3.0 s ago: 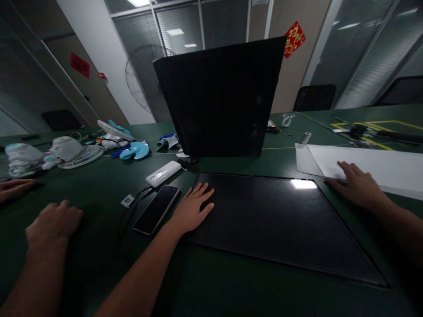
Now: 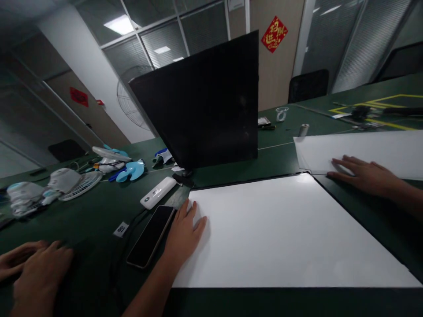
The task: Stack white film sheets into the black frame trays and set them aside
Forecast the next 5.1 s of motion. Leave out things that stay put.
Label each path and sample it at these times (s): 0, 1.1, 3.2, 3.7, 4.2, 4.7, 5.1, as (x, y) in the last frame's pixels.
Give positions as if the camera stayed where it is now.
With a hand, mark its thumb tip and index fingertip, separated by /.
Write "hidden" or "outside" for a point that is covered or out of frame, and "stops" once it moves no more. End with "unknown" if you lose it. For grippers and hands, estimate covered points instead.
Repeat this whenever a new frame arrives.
translucent white film sheet: (367, 154) (371, 157) (263, 232) stops
translucent white film sheet: hidden hidden (408, 157) (408, 157) (408, 157) (408, 157) outside

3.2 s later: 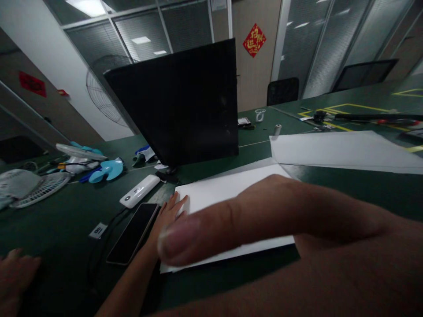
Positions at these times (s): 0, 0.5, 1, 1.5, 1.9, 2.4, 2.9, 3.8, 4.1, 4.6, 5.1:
translucent white film sheet: (334, 150) (334, 150) (334, 150) (334, 150) (353, 154) (347, 157) (255, 212) (247, 213) stops
smartphone: (133, 232) (133, 232) (133, 232) (133, 232) (133, 232) (133, 232) (133, 232) (139, 230) (139, 223) (138, 222) (131, 229)

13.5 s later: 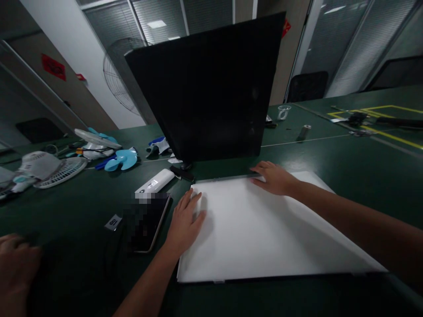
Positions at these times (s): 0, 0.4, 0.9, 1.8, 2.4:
left hand: (201, 212)/(202, 195) (205, 212)/(205, 198) (209, 216)/(205, 197) stops
right hand: (252, 179)/(250, 170) (250, 185)/(248, 178) (233, 186)/(231, 174) (213, 193)/(210, 182) (297, 287)/(269, 235)

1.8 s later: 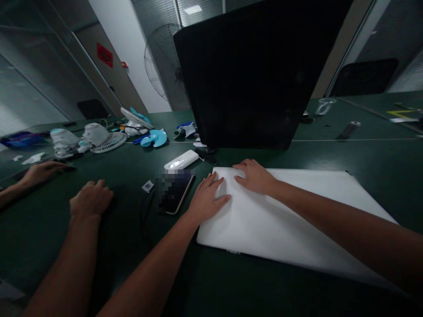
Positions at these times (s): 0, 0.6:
right hand: (235, 177)/(233, 166) (315, 275)/(293, 221)

